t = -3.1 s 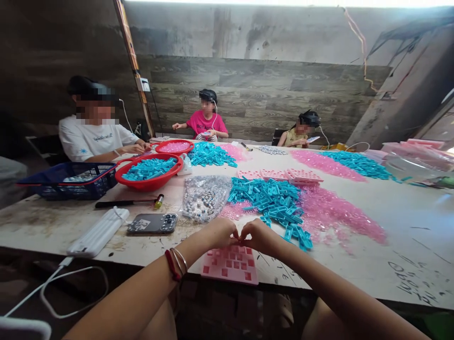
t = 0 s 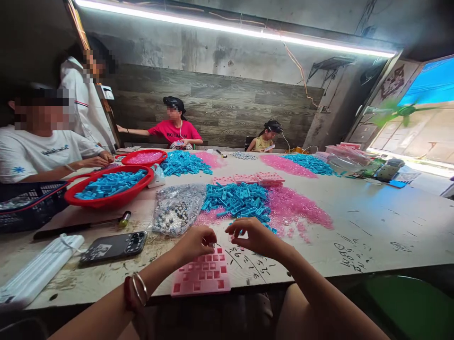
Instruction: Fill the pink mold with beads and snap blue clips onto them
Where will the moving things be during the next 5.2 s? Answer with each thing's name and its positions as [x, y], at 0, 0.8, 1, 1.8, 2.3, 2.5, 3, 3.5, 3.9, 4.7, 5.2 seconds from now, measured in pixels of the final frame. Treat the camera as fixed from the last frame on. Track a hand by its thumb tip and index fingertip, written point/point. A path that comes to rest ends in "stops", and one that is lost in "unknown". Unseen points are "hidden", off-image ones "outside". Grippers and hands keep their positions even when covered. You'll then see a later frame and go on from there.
left hand: [212, 251]/[216, 245] [219, 251]/[224, 247] [220, 251]/[226, 248] [218, 254]/[221, 250] [218, 250]/[220, 250] [219, 251]/[220, 250] [218, 251]/[218, 248] [219, 249]/[218, 248] [220, 249]/[220, 250] [219, 250]/[218, 252] [220, 251]/[218, 254]
right hand: [233, 240]/[226, 236] [238, 249]/[226, 246] [237, 249]/[226, 245] [227, 248]/[221, 246] [227, 246]/[222, 245] [224, 250]/[221, 248] [219, 252]/[219, 251] [219, 251]/[216, 253] [222, 251]/[218, 253] [218, 252]/[220, 254] [222, 251]/[220, 255]

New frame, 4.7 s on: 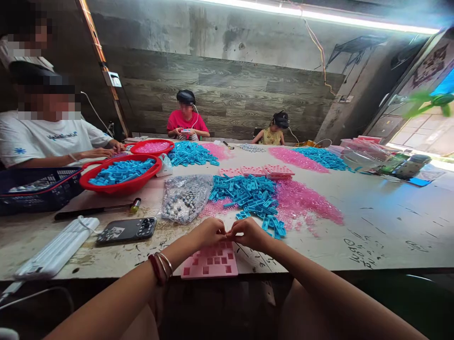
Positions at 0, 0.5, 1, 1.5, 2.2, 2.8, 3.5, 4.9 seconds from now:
left hand: [226, 238]/[224, 240] [227, 239]/[224, 241] [221, 229]/[220, 231] [187, 214]/[191, 212] [189, 211]/[192, 212] [209, 237]/[213, 238] [209, 238]/[215, 238] [211, 233]/[208, 235]
right hand: [225, 240]/[227, 242] [229, 239]/[227, 243] [228, 230]/[224, 229] [231, 221]/[224, 220] [226, 231]/[222, 232] [224, 236]/[223, 236] [224, 234]/[221, 233] [215, 232]/[213, 232]

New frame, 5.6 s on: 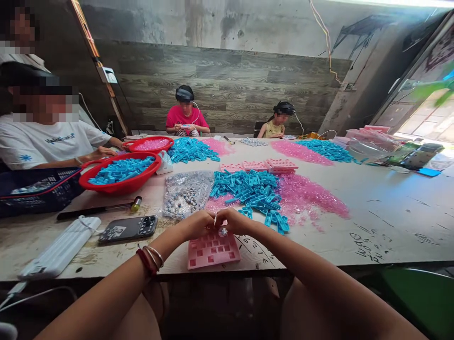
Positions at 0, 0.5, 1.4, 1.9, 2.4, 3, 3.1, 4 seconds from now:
pink plastic mold tray: [214, 248] [213, 245] [224, 246] stops
left hand: [214, 231]/[212, 235] [213, 229]/[212, 229] [210, 231]/[211, 231] [200, 231]/[204, 231] [200, 240]/[202, 235] [204, 239]/[201, 238] stops
right hand: [217, 230]/[215, 230] [232, 229]/[225, 225] [226, 232]/[223, 232] [217, 234]/[215, 229] [207, 238]/[204, 236] [205, 238]/[202, 239] stops

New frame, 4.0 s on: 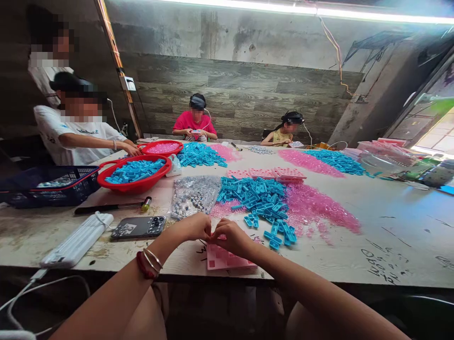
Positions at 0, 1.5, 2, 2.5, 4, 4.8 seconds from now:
pink plastic mold tray: [230, 253] [230, 253] [230, 250] [222, 246] [223, 247] [231, 251]
left hand: [210, 241]/[206, 242] [186, 214]/[194, 214] unknown
right hand: [208, 243]/[211, 244] [237, 224]/[229, 221] [252, 257]/[242, 254] [242, 252]/[235, 247] [235, 246]/[228, 246] [239, 243]/[232, 242]

